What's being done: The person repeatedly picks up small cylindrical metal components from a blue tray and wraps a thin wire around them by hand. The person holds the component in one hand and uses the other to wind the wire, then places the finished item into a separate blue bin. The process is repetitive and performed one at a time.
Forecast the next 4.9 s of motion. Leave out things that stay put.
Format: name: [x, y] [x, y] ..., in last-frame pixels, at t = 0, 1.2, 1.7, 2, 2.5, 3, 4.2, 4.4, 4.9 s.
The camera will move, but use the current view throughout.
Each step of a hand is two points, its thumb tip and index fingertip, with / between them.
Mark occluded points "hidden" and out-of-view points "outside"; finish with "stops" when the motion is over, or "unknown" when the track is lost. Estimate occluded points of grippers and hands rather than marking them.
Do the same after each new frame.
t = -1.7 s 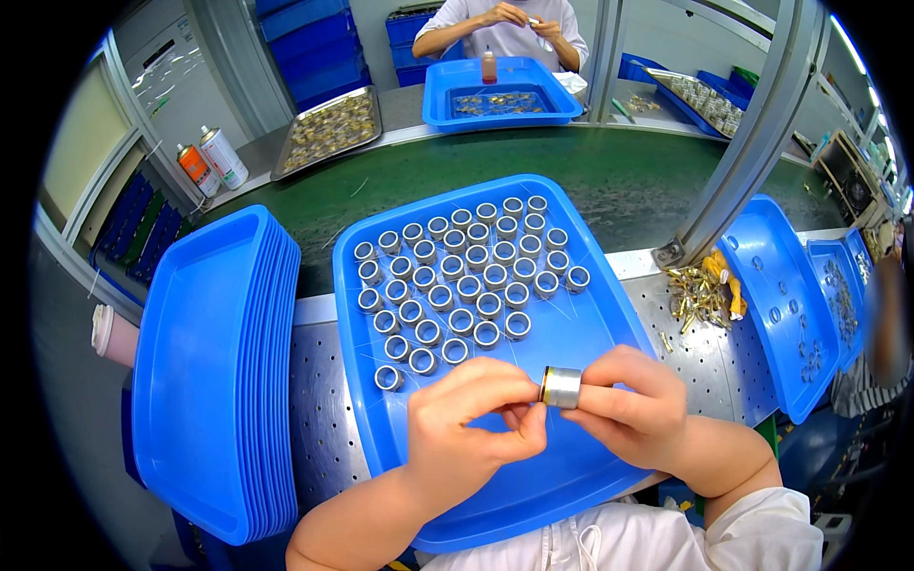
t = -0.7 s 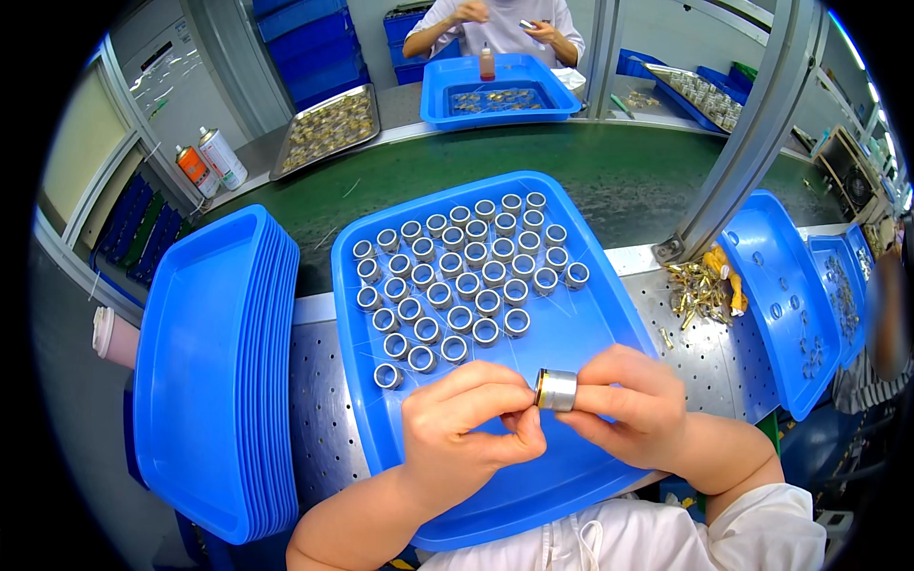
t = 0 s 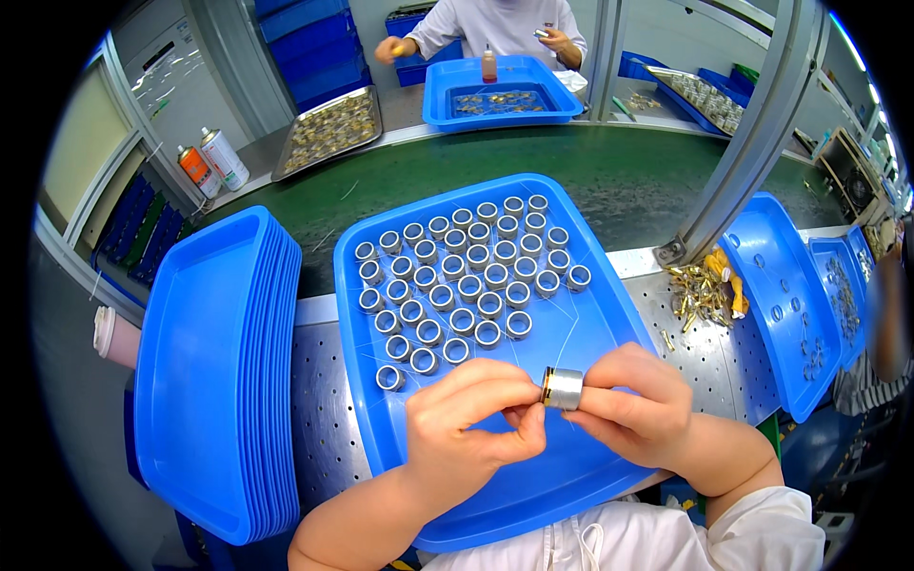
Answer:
silver metal cylinder: [564, 390] [561, 392] [575, 379] [569, 393] [581, 384] [576, 398] [569, 401] [583, 392] [577, 401]
brass ring with thin wire: [547, 387] [544, 389] [558, 384] [551, 397] [563, 389] [559, 401] [552, 405] [565, 394] [560, 405]
left hand: [536, 406]/[537, 395] [531, 410]/[533, 396] [547, 408]/[529, 361] [562, 422]/[546, 365] [562, 422]/[529, 379] [568, 426]/[543, 385] [566, 432]/[538, 379] [550, 426]/[542, 379] [558, 444]/[559, 378]
right hand: [563, 418]/[573, 398] [567, 417]/[566, 391] [575, 406]/[574, 384] [572, 418]/[571, 395] [578, 413]/[577, 392] [576, 432]/[571, 404] [571, 433]/[567, 416] [578, 427]/[578, 407] [575, 433]/[575, 408]

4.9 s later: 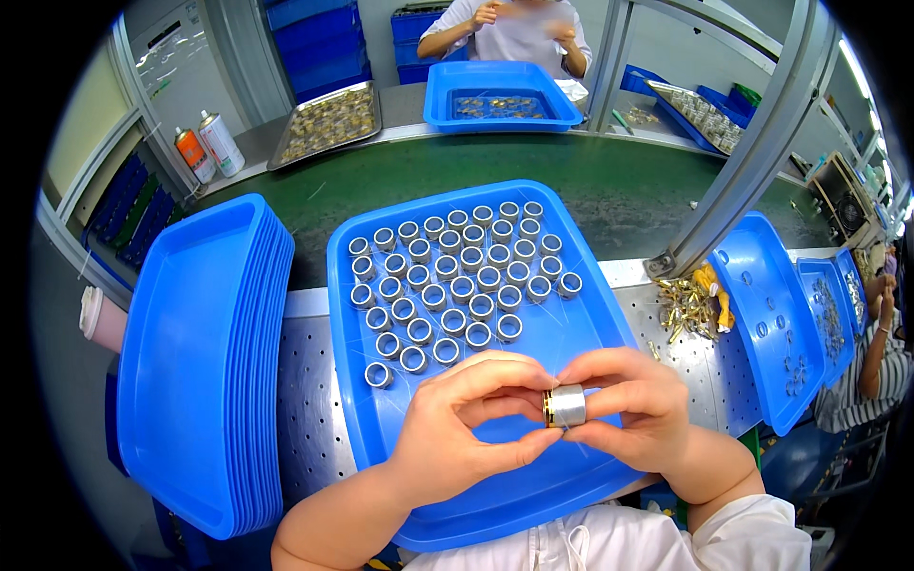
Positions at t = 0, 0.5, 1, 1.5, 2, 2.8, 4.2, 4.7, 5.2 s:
left hand: [547, 446]/[550, 382] [544, 447]/[545, 381] [541, 441]/[542, 377] [537, 419]/[540, 397] [531, 418]/[528, 406] [520, 417]/[525, 403] [523, 419]/[528, 405] [551, 434]/[544, 362] [531, 419]/[539, 386]

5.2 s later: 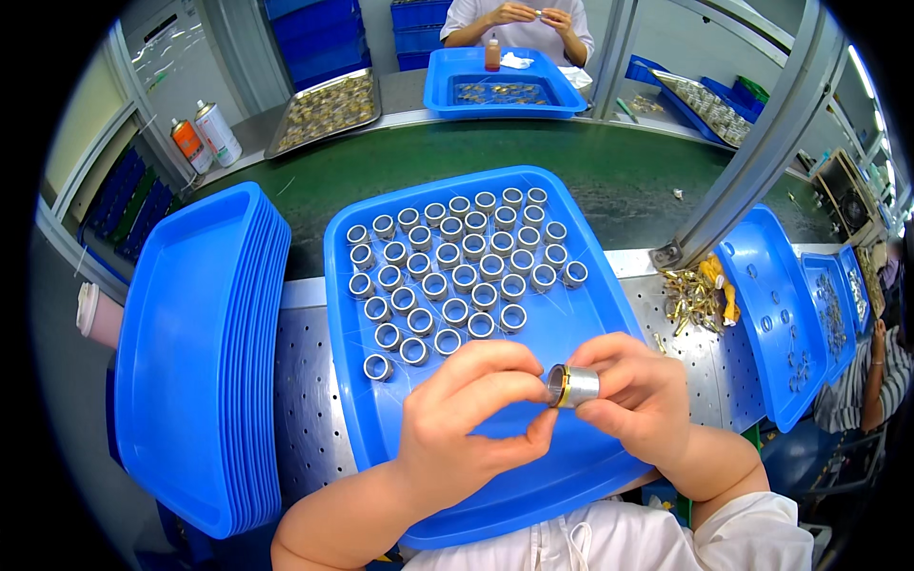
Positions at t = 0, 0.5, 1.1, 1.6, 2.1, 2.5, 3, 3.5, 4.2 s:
silver metal cylinder: [577, 385] [572, 389] [569, 396] [573, 392] [561, 391] [559, 398] [568, 395] stops
brass ring with thin wire: [560, 385] [554, 387] [552, 396] [552, 392] [542, 387] [542, 390] [549, 389] stops
left hand: [536, 414]/[545, 380] [527, 413]/[536, 394] [549, 434]/[555, 367] [541, 409]/[544, 370] [530, 413]/[538, 395] [531, 414]/[530, 402] [533, 413]/[532, 402] [532, 415]/[539, 395] [537, 407]/[536, 390]

